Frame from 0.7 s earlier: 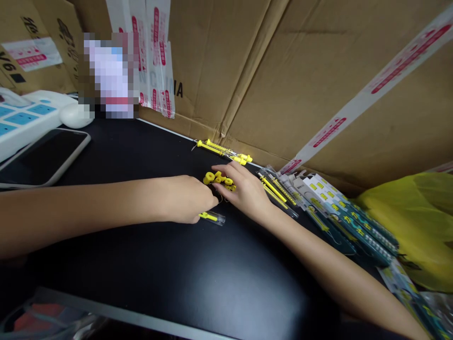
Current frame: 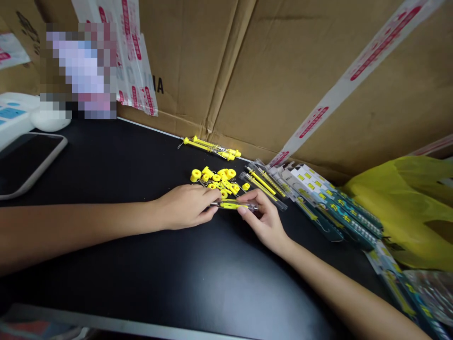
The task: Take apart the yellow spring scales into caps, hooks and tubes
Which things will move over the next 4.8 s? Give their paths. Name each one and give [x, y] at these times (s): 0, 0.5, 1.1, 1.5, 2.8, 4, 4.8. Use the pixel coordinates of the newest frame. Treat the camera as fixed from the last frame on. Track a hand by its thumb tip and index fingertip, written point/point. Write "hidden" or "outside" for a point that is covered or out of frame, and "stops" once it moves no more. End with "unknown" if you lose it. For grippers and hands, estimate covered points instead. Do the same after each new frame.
yellow spring scale rod with spring: [222, 204] [225, 204] [220, 201] [217, 200] [210, 200] [208, 200] [216, 210]
clear plastic scale tube: [237, 206] [239, 205] [245, 203] [248, 201] [277, 188] [264, 170] [269, 177]
flat yellow scale end piece: [229, 205] [233, 205] [236, 202] [236, 201] [243, 196] [222, 207] [231, 216]
left hand: [215, 207]/[216, 204] [217, 209]/[219, 204] [218, 207]/[215, 203] [221, 207]/[219, 200] [222, 208]/[225, 196] [221, 206]/[221, 202] [225, 217]/[227, 213]
right hand: [238, 207]/[240, 203] [245, 206]/[245, 202] [253, 202]/[254, 200] [254, 200]/[255, 199] [261, 193]/[256, 186] [274, 180]/[273, 169] [226, 222]/[228, 215]

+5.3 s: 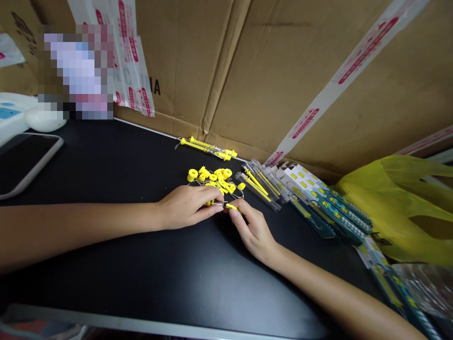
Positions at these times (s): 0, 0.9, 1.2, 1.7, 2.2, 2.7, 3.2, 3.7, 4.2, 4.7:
yellow spring scale rod with spring: [211, 203] [217, 214] hidden hidden hidden hidden hidden hidden hidden hidden
flat yellow scale end piece: [231, 207] [226, 216] [227, 215] [225, 217] [232, 222] [230, 219] [227, 216] [227, 213] [228, 212] [231, 204]
left hand: [220, 208]/[221, 206] [219, 216]/[215, 214] [222, 217]/[219, 215] [220, 217]/[219, 216] [220, 215]/[217, 215] [220, 214]/[218, 212] [219, 215]/[218, 212] [219, 213]/[217, 213] [219, 213]/[217, 213] [221, 214]/[221, 212]
right hand: [231, 212]/[227, 217] [227, 219]/[229, 235] [225, 220]/[229, 234] [226, 220]/[230, 237] [222, 225]/[228, 232] [222, 219]/[230, 227] [224, 219]/[229, 229] [227, 217]/[231, 230] [228, 215]/[235, 232] [233, 207]/[235, 219]

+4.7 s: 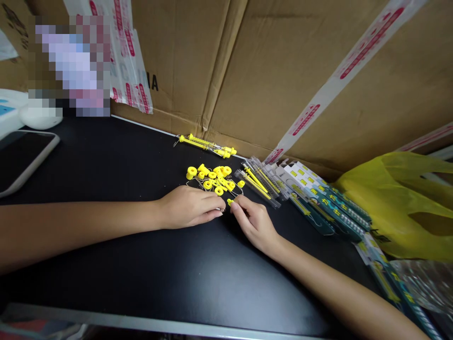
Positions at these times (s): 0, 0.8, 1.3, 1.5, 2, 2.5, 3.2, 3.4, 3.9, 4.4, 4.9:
yellow spring scale rod with spring: hidden [210, 208] [212, 206] [217, 214] [223, 208] [228, 231] [200, 230] [203, 223] [212, 210] [214, 194] [220, 227]
flat yellow scale end piece: [230, 202] [240, 185] [243, 192] stops
round yellow scale cap: hidden hidden hidden hidden hidden hidden [231, 210] [233, 205] [228, 205] [219, 199] [214, 227]
metal wire hook: hidden hidden hidden hidden hidden hidden hidden hidden hidden [231, 201] [228, 220]
left hand: [220, 212]/[220, 210] [208, 211]/[218, 209] [211, 208]/[224, 196] [214, 213]/[237, 199] [216, 209]/[227, 199] [217, 215]/[233, 223] [217, 218]/[231, 224] [215, 211]/[234, 216] [221, 218]/[221, 208] [216, 202]/[228, 197] [219, 238]/[218, 222]
right hand: [232, 205]/[234, 217] [241, 189]/[241, 182] [231, 211]/[227, 198] [223, 225]/[221, 215] [240, 216]/[246, 215] [251, 224]/[241, 226] [231, 219]/[230, 223] [236, 213]/[235, 223] [230, 213]/[234, 222] [240, 206]/[234, 212] [234, 209]/[231, 215]

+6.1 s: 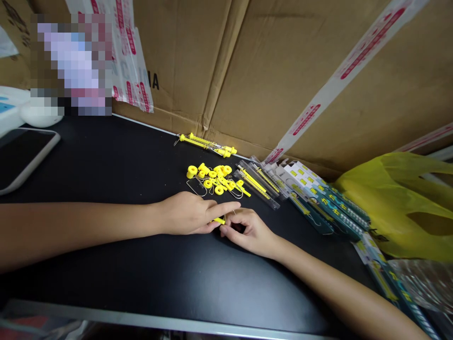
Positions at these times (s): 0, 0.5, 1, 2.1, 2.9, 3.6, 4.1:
yellow spring scale rod with spring: [218, 220] [219, 217] [221, 215] [223, 217] [225, 220] [227, 218] [229, 217]
metal wire hook: [226, 221] [226, 210] [228, 210] [237, 210] [234, 211] [238, 210] [238, 208]
left hand: [215, 221]/[235, 205] [213, 218]/[223, 205] [212, 215]/[223, 202] [213, 217]/[227, 204] [221, 221]/[214, 220] [219, 217]/[216, 217] [222, 215]/[214, 215]
right hand: [221, 229]/[225, 239] [216, 224]/[221, 237] [218, 221]/[221, 237] [220, 222]/[218, 241] [221, 226]/[216, 244] [225, 225]/[223, 247] [227, 223]/[222, 244]

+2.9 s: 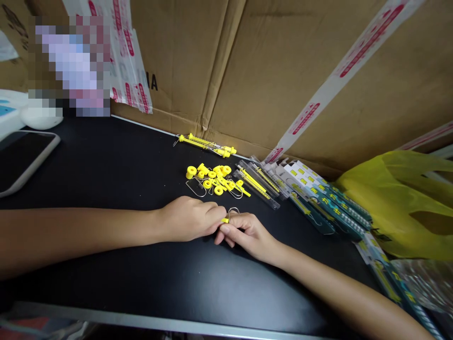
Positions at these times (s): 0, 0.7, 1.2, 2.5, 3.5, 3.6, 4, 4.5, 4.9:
yellow spring scale rod with spring: [224, 220] [227, 219] [229, 217] [226, 215] [208, 168] [208, 173] [209, 189] [209, 197] [213, 203]
round yellow scale cap: hidden hidden hidden hidden [203, 172] [205, 175] [205, 191] [204, 199] [208, 204]
metal wire hook: [233, 212] [237, 210] [238, 208] [235, 206] [228, 199] [227, 198] [219, 202] hidden hidden
left hand: [221, 222]/[213, 221] [218, 217]/[215, 218] [221, 215]/[213, 216] [219, 214]/[213, 213] [214, 172]/[205, 174] [212, 178]/[206, 177] [210, 197]/[207, 193] [204, 205]/[209, 198] [203, 206]/[214, 199]
right hand: [220, 226]/[216, 244] [224, 226]/[222, 247] [226, 223]/[222, 244] [225, 223]/[224, 248] [224, 210]/[235, 220] [222, 211]/[234, 219] [219, 205]/[231, 211] [225, 207]/[222, 206] [227, 210]/[222, 198]

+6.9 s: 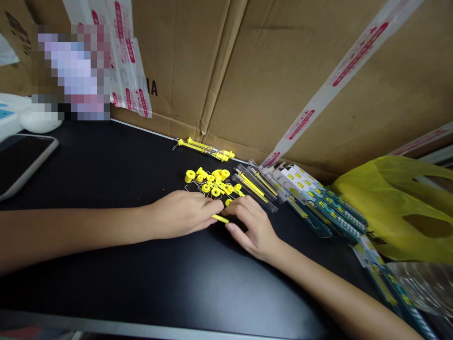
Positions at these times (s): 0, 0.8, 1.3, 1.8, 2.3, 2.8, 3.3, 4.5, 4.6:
yellow spring scale rod with spring: [220, 218] [259, 169] [262, 176] [265, 179] stops
yellow spring scale with clear tube: [203, 150] [203, 150] [203, 150] [203, 150] [203, 150] [207, 148] [198, 141] [187, 218] [188, 218]
right hand: [226, 223]/[223, 218] [270, 177]/[276, 182] [272, 183]/[278, 187] [232, 216]/[243, 222] [220, 237]/[235, 244] [220, 238]/[234, 243] [220, 235]/[235, 243] [227, 228]/[228, 230] [228, 225]/[229, 231]

